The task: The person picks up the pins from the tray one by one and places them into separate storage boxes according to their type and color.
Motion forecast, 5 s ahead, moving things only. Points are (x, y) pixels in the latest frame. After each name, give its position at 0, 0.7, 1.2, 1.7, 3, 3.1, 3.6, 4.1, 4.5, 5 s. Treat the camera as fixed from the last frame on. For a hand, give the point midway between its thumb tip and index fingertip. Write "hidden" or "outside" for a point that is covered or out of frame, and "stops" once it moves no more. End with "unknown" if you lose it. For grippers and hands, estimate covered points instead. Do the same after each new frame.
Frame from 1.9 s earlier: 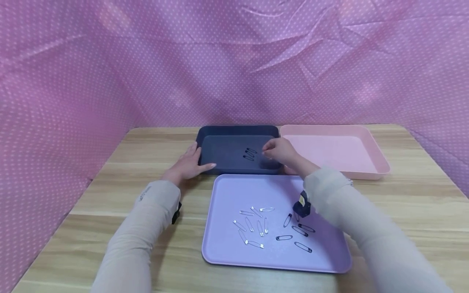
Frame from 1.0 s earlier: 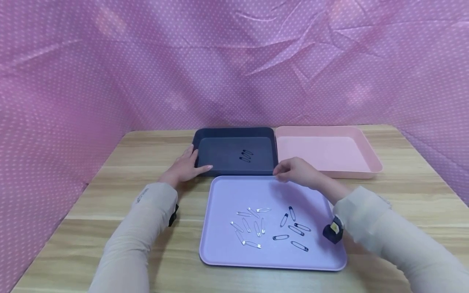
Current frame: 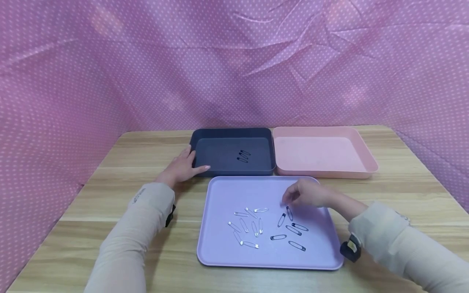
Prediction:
black safety pin: (289, 213) (292, 217) (300, 217) (302, 218) (295, 209) (293, 206) (279, 190) (266, 177) (257, 165) (250, 156)
right hand: (283, 204) (285, 213) (292, 214) (295, 211) (294, 209) (292, 205) (279, 190) (265, 176) (255, 163) (249, 155)

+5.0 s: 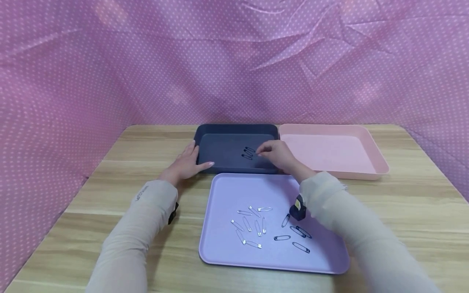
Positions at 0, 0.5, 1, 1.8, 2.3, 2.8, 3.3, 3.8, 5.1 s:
black safety pin: (256, 155) (247, 154) (240, 154) (236, 153) stops
right hand: (254, 154) (246, 153) (241, 152) (239, 149) (245, 147) (257, 152) (266, 160) (272, 178) (284, 218)

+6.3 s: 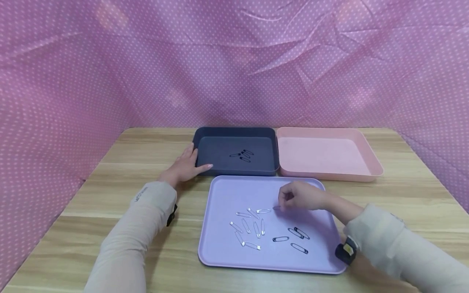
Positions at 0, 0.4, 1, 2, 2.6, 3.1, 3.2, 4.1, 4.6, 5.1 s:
black safety pin: (278, 207) (265, 186) (253, 164) (247, 157) (248, 158) (247, 158) (247, 158) hidden hidden hidden
right hand: (279, 206) (264, 187) (251, 164) (249, 154) (248, 155) (249, 157) (250, 157) (268, 167) (285, 190) (295, 219)

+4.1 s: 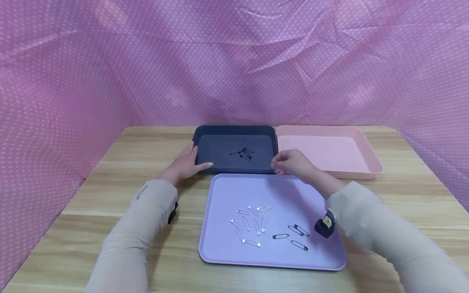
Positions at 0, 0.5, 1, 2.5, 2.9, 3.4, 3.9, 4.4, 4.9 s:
black safety pin: (302, 230) (302, 230) (302, 230) (302, 225) (292, 210) (274, 183) (259, 156) (248, 148) (244, 148)
right hand: (268, 165) (285, 187) (295, 216) (300, 223) (289, 209) (271, 184) (257, 158) (246, 148) (242, 147)

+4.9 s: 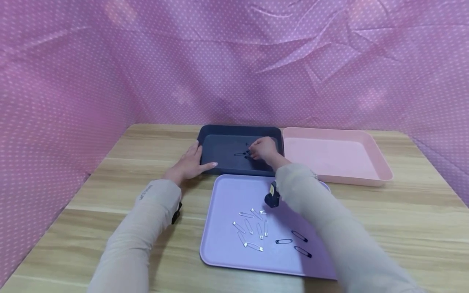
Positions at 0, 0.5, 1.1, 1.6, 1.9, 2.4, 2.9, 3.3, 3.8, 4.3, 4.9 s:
right hand: (248, 148) (244, 152) (245, 150) (251, 154) (257, 156) (266, 166) (280, 180) (290, 201) (295, 221) (299, 233) (301, 235)

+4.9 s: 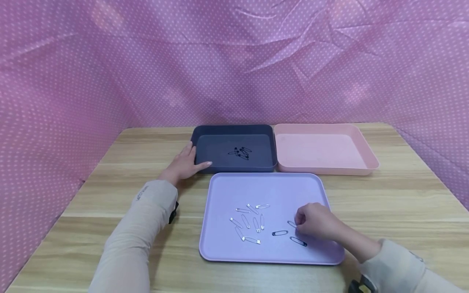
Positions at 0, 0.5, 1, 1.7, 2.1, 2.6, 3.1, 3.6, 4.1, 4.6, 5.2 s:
black safety pin: (295, 225) (294, 222) (291, 202) (275, 172) (269, 161) (257, 150) (250, 145) (245, 148) stops
right hand: (295, 227) (295, 226) (292, 207) (272, 173) (265, 159) (255, 149) (249, 144) (244, 146) stops

